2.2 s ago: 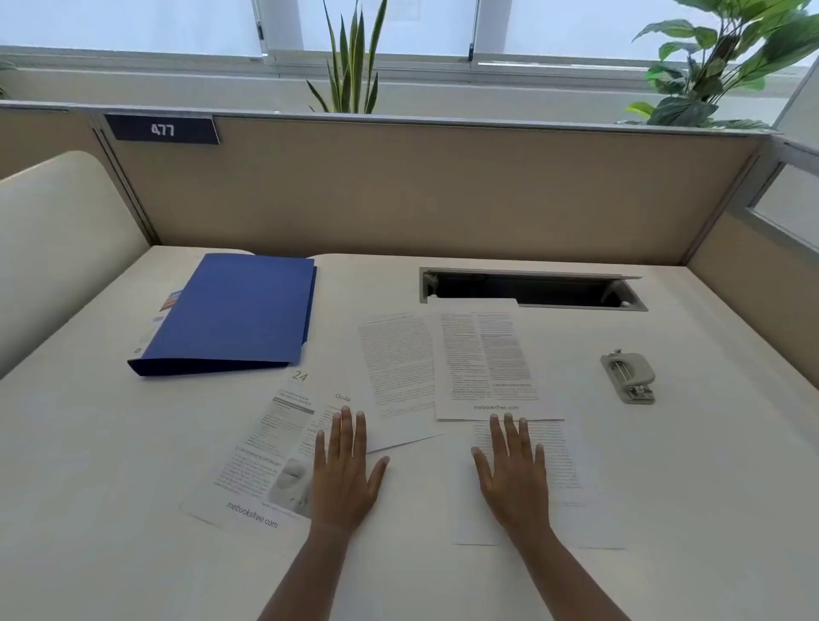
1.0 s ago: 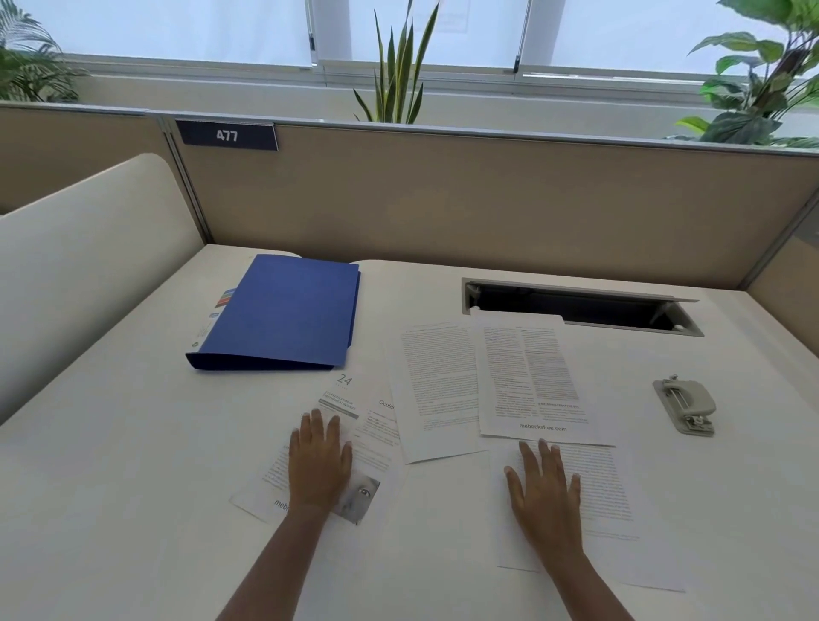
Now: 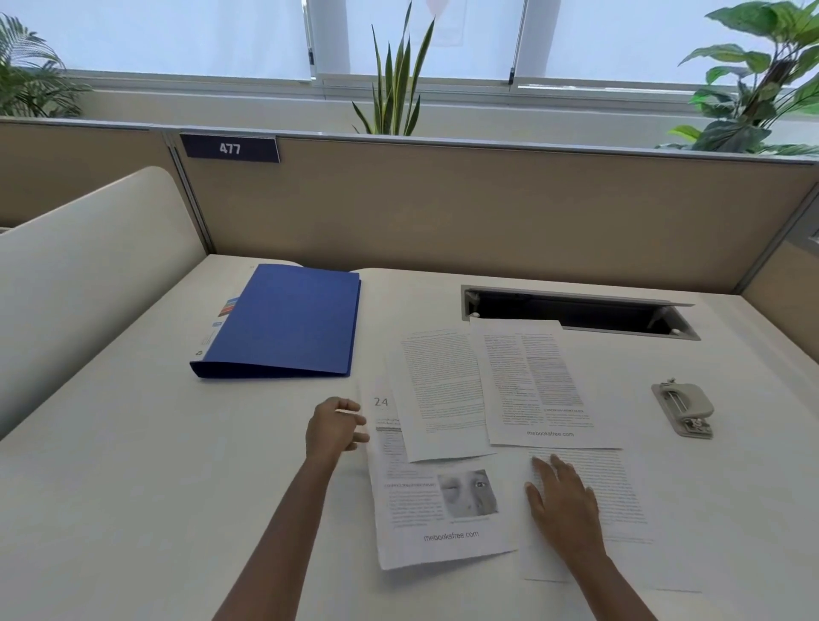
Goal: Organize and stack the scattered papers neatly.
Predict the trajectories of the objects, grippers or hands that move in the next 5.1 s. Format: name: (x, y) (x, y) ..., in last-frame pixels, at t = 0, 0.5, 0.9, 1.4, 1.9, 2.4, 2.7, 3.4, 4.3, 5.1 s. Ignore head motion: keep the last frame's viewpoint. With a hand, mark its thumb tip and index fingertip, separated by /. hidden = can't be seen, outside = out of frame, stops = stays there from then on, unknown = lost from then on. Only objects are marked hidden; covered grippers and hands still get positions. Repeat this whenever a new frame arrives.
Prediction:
printed sheet with eye photo and number 24: (433, 476) (431, 481) (433, 481) (426, 479) (341, 397) (325, 363) (333, 359) (373, 362) (389, 442) (482, 378)
single-column text sheet: (439, 391) (439, 391) (439, 391) (439, 391) (439, 391) (447, 411) (432, 402) (467, 355) (433, 516) hidden
left hand: (352, 420)/(357, 410) (388, 443)/(388, 452) (400, 432)/(395, 439) (397, 445)/(402, 431) (292, 384)/(292, 370) (297, 383)/(286, 369) (311, 391)/(317, 382) (353, 394)/(370, 386) (357, 428)/(333, 416) (431, 380)/(432, 367)
right hand: (529, 486)/(535, 461) (465, 499)/(499, 452) (458, 505)/(498, 452) (463, 491)/(496, 450) (421, 468)/(450, 443) (415, 538)/(443, 497) (474, 427)/(459, 411) (520, 416)/(514, 384) (542, 472)/(533, 460) (533, 406)/(536, 391)

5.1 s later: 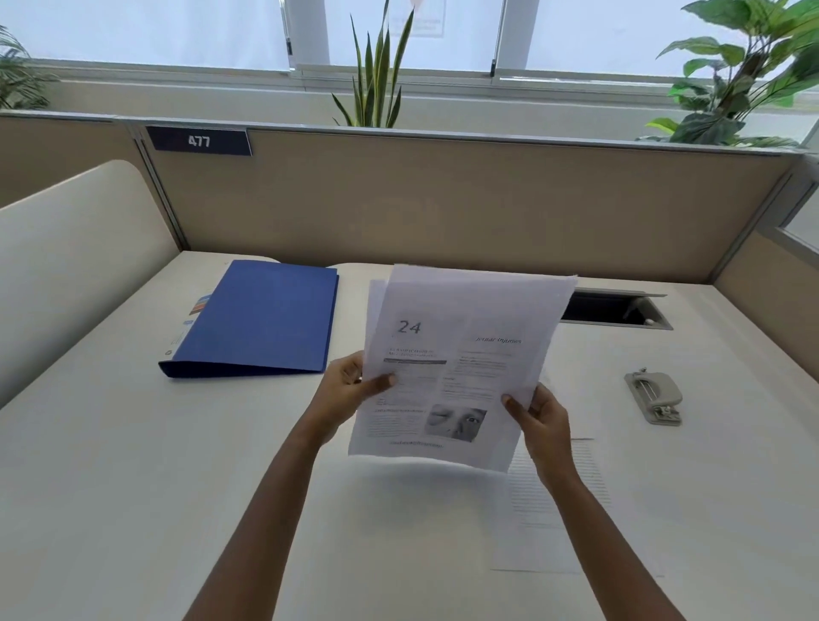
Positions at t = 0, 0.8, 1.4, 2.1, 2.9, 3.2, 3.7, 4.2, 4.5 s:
printed sheet with eye photo and number 24: (448, 371) (395, 374) (385, 385) (392, 387) (405, 396) (389, 390) (383, 380) (364, 379) (323, 361)
two-column text sheet: (563, 384) (563, 384) (537, 384) (531, 376) (469, 478) hidden hidden hidden hidden
single-column text sheet: (563, 502) (563, 502) (563, 502) (563, 502) (563, 502) (563, 502) (572, 489) (543, 457) (514, 414)
left hand: (399, 375)/(399, 361) (369, 393)/(371, 388) (362, 403)/(363, 395) (368, 405)/(368, 394) (375, 410)/(355, 380) (361, 414)/(354, 387) (363, 406)/(360, 382) (340, 408)/(339, 385) (329, 403)/(328, 387)
right hand: (504, 398)/(507, 383) (523, 437)/(531, 441) (554, 449)/(608, 448) (551, 433)/(555, 421) (487, 450)/(476, 425) (517, 450)/(543, 441) (483, 488)/(517, 452) (537, 433)/(523, 407) (559, 377)/(559, 354)

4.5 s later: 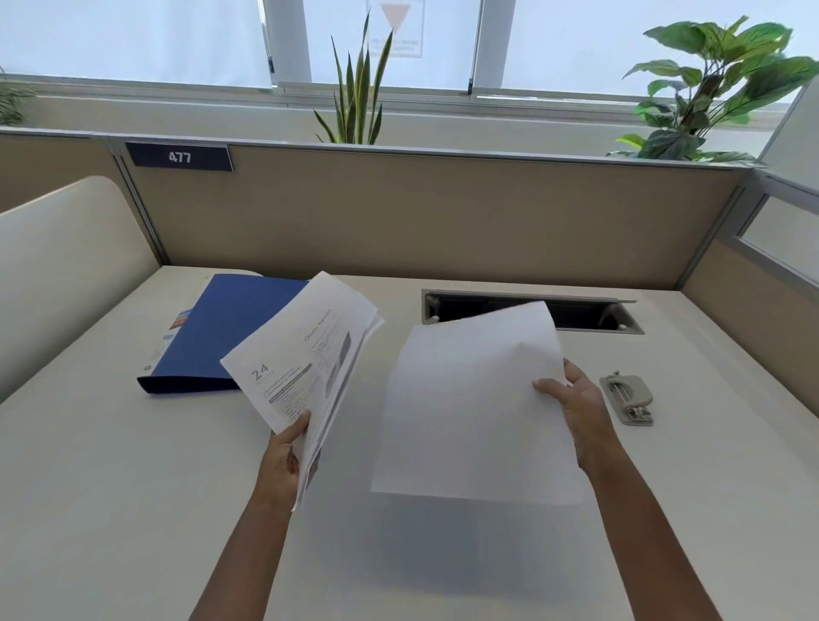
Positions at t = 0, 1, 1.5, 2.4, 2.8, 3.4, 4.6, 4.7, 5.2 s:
printed sheet with eye photo and number 24: (305, 371) (410, 414) (404, 369) (431, 378) (440, 360) (441, 366) (445, 401) (439, 393) (452, 387)
single-column text sheet: (480, 412) (442, 470) hidden hidden hidden hidden hidden hidden hidden
left hand: (311, 412)/(310, 397) (372, 410)/(378, 400) (370, 379)/(371, 375) (390, 372)/(336, 315) (396, 361)/(390, 352) (398, 379)/(400, 365) (382, 365)/(380, 353) (373, 373)/(378, 371) (367, 384)/(369, 382)
right hand: (532, 380)/(532, 358) (375, 460)/(384, 433) (514, 371)/(483, 380) (499, 370)/(502, 356) (503, 375)/(503, 365) (498, 383)/(494, 376) (542, 362)/(530, 371) (542, 356)/(532, 359) (542, 388)/(540, 376)

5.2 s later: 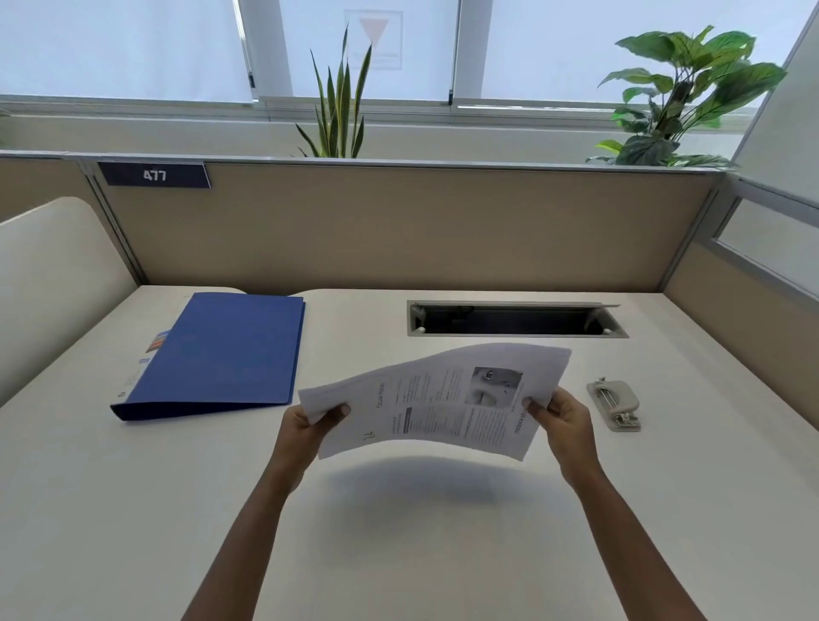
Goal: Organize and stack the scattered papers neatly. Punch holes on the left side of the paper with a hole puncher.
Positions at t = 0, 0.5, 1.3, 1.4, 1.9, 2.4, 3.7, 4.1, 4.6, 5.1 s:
printed sheet with eye photo and number 24: (435, 403) (429, 414) (415, 433) (417, 434) (422, 443) (424, 448) (560, 433) (562, 424) (566, 417) (569, 414)
left hand: (348, 404)/(349, 402) (353, 439)/(353, 426) (351, 443)/(353, 438) (357, 439)/(352, 438) (377, 406)/(350, 352) (399, 411)/(399, 412) (516, 424)/(512, 424) (527, 413)/(517, 413) (531, 408)/(523, 407) (532, 404)/(524, 404)
right hand: (527, 400)/(524, 387) (514, 435)/(507, 419) (527, 448)/(514, 437) (529, 446)/(515, 435) (535, 414)/(516, 412) (534, 394)/(521, 400) (641, 394)/(638, 391) (635, 402)/(633, 397) (635, 403)/(640, 405) (624, 399)/(641, 401)

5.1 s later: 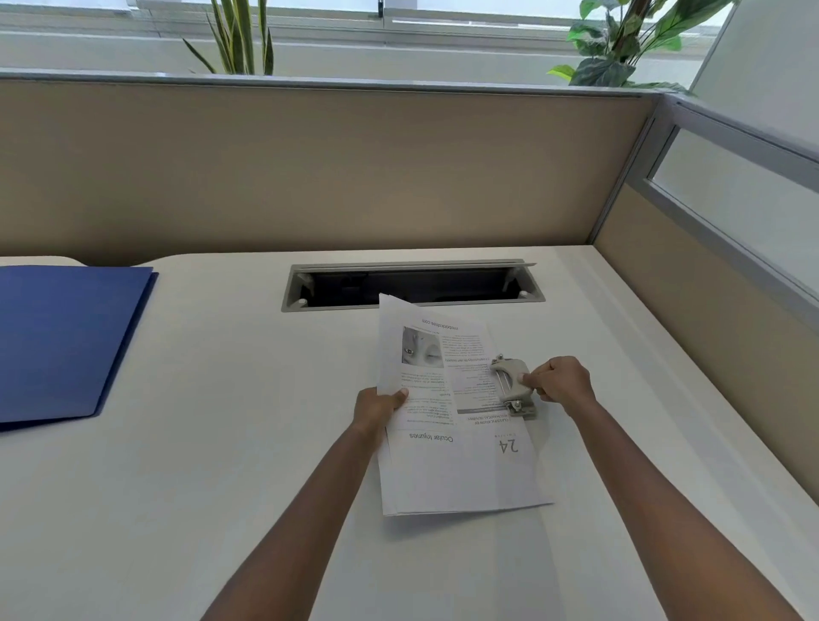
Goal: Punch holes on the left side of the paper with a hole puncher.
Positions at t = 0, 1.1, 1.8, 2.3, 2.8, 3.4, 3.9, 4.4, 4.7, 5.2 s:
printed sheet with eye photo and number 24: (454, 405) (454, 406) (456, 408) (440, 400) (387, 399) (363, 407) (323, 381) (328, 383) (308, 389) (265, 329)
left hand: (409, 395)/(406, 393) (408, 395)/(408, 396) (408, 398)/(407, 398) (401, 384)/(400, 387) (336, 396)/(339, 393) (309, 405)/(314, 400) (260, 398)/(271, 392) (150, 315)/(97, 236) (178, 343)/(202, 338) (150, 365)/(155, 368)
right hand: (521, 382)/(537, 386) (522, 389)/(544, 387) (518, 388)/(539, 387) (510, 384)/(532, 387) (510, 382)/(532, 385) (510, 385)/(525, 393) (384, 360)/(384, 373) (339, 305)/(333, 329) (306, 293)/(289, 319) (346, 339)/(397, 293)

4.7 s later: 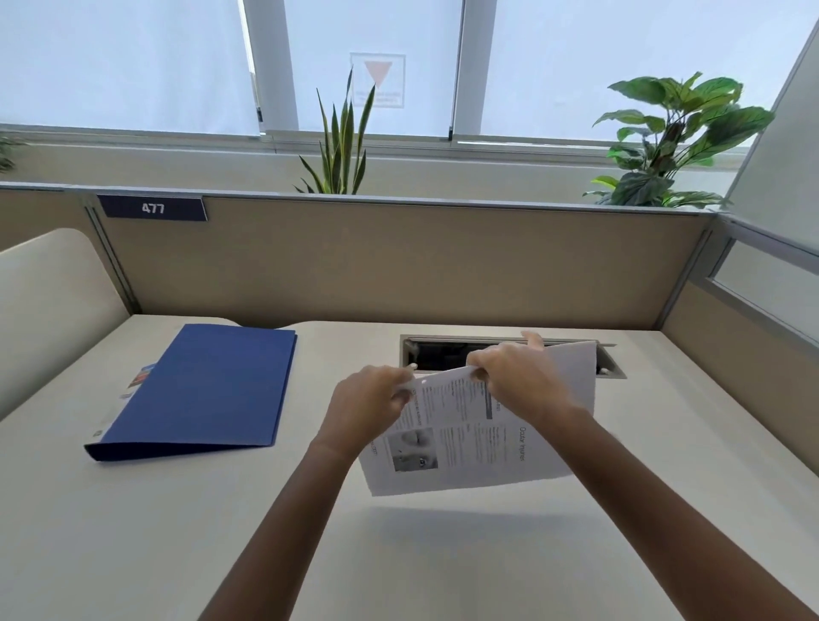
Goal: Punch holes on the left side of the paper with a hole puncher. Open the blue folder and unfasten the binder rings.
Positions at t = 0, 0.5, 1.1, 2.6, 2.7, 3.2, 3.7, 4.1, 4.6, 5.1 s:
printed sheet with eye photo and number 24: (476, 429) (438, 381) (472, 419) (520, 472) (519, 472) (521, 464) stops
blue folder: (203, 389) (203, 389) (203, 389) (203, 389) (203, 389) (203, 389) (203, 389) (203, 389) (223, 393) (244, 386)
left hand: (409, 384)/(414, 382) (371, 401)/(379, 402) (416, 446)/(424, 444) (451, 512)/(460, 505) (450, 511)/(452, 504) (358, 475)/(355, 457) (228, 446)/(218, 419) (136, 447)/(93, 425) (103, 451)/(96, 443) (102, 453)/(111, 439)
right hand: (492, 355)/(481, 372) (504, 392)/(538, 360) (537, 473)/(528, 469) (596, 507)/(587, 503) (595, 505)/(588, 493) (505, 465)/(499, 449) (339, 454)/(337, 441) (272, 449)/(276, 449) (274, 434)/(269, 437) (290, 419)/(290, 415)

